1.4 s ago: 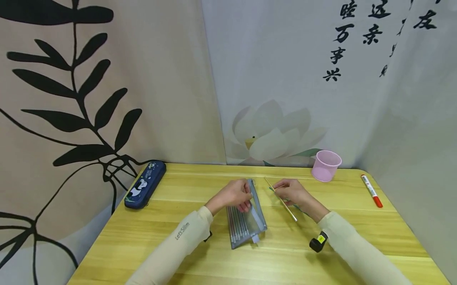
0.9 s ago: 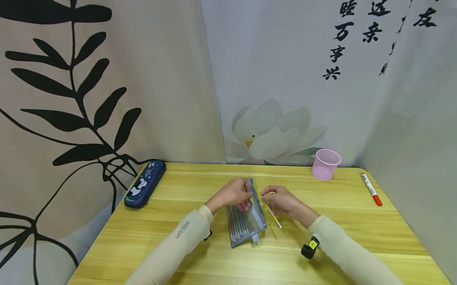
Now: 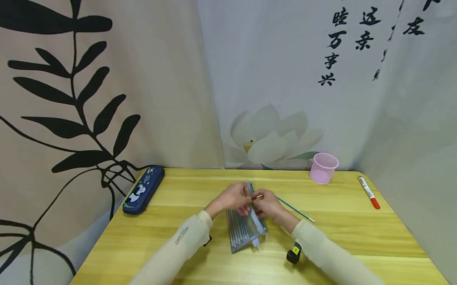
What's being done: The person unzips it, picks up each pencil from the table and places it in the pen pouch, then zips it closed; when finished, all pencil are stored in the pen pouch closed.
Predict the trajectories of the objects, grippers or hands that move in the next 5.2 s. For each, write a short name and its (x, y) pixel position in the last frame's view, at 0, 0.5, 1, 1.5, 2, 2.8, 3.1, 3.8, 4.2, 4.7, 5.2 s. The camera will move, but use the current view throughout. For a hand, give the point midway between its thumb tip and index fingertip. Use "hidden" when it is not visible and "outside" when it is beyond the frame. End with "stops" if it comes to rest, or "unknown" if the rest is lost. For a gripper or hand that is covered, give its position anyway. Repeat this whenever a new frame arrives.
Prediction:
teal pencil: (291, 207) (291, 207) (291, 207) (290, 206) (292, 205) (292, 204) (292, 203) (272, 204) (263, 207) (256, 208) hidden
right hand: (247, 200) (258, 196) (277, 196) (281, 200) (283, 202) (283, 202) (283, 199) (265, 199) (255, 202) (248, 202) (246, 203)

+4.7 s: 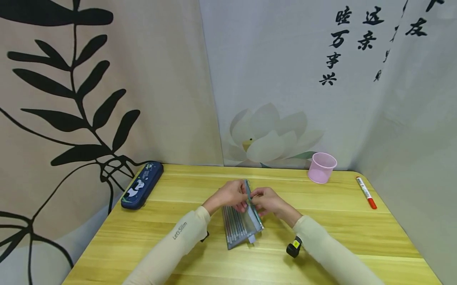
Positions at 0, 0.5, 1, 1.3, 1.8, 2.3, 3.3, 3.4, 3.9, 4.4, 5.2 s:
gray mesh zipper pen pouch: (243, 218) (243, 217) (242, 216) (242, 216) (242, 217) (241, 215) (239, 213) (239, 213) (238, 211) (234, 200) (251, 197)
left hand: (243, 196) (244, 195) (242, 194) (241, 194) (242, 194) (242, 195) (234, 181) (235, 180) (235, 179) (222, 168) (220, 179)
right hand: (246, 200) (244, 200) (251, 194) (252, 187) (246, 180) (243, 182) (242, 176) (242, 176) (241, 179) (246, 190) (280, 186)

